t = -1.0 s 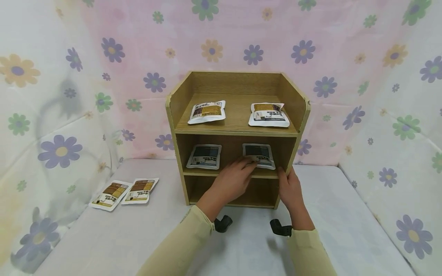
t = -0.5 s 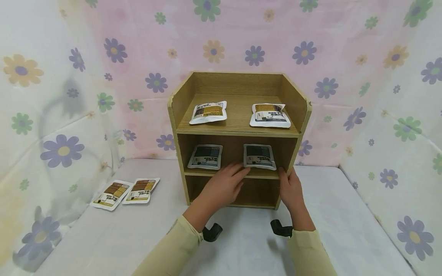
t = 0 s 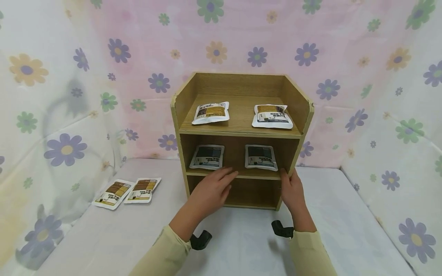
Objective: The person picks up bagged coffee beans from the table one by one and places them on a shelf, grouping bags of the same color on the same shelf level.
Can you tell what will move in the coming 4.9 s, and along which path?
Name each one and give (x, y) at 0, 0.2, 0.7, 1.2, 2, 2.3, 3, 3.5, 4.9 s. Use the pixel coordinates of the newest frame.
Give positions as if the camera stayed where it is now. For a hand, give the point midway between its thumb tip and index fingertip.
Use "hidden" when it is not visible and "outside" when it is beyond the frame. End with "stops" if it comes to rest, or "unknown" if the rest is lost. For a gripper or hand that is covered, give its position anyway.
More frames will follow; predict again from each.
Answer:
left hand: (230, 180) (225, 182) (212, 185) (195, 190) (174, 194) (168, 196) (155, 194) (152, 194) (143, 191)

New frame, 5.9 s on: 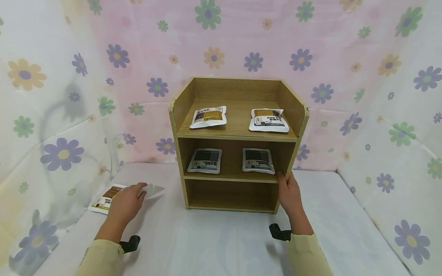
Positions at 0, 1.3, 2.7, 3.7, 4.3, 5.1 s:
brown and white coffee bag: (148, 192) (154, 196) (180, 201) (200, 200) (207, 198) (212, 198)
left hand: (142, 190) (146, 193) (171, 197) (192, 197) (199, 195) (203, 200)

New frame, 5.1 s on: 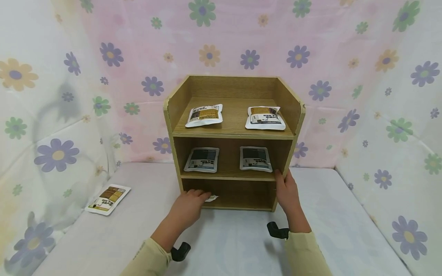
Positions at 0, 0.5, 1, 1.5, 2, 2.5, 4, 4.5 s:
left hand: (200, 200) (203, 203) (202, 202) (202, 200) (203, 201) (202, 204) (176, 213) (160, 210)

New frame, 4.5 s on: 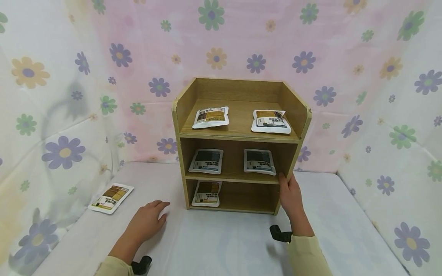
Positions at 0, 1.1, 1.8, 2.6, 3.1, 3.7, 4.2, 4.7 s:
brown and white coffee bag: (111, 199) (111, 199) (111, 199) (112, 196) (114, 196) (121, 196) (124, 193) (126, 195)
left hand: (164, 210) (139, 206) (127, 201) (115, 200) (112, 200) (116, 201) (118, 199) (115, 202)

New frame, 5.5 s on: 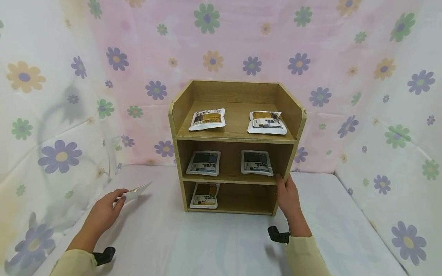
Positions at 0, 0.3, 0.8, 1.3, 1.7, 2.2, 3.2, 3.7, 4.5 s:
brown and white coffee bag: (134, 193) (136, 194) (145, 198) (153, 201) (162, 206) (176, 207) (204, 207) (221, 204) (237, 201)
left hand: (122, 196) (124, 196) (132, 194) (142, 197) (151, 200) (165, 201) (192, 201) (209, 197) (226, 195)

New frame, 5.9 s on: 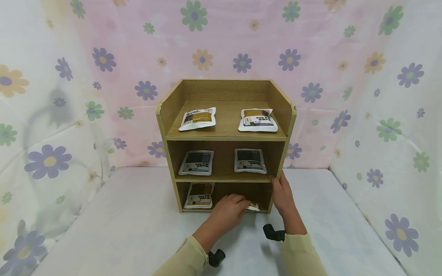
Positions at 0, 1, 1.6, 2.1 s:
brown and white coffee bag: (251, 206) (246, 197) (245, 194) (245, 193)

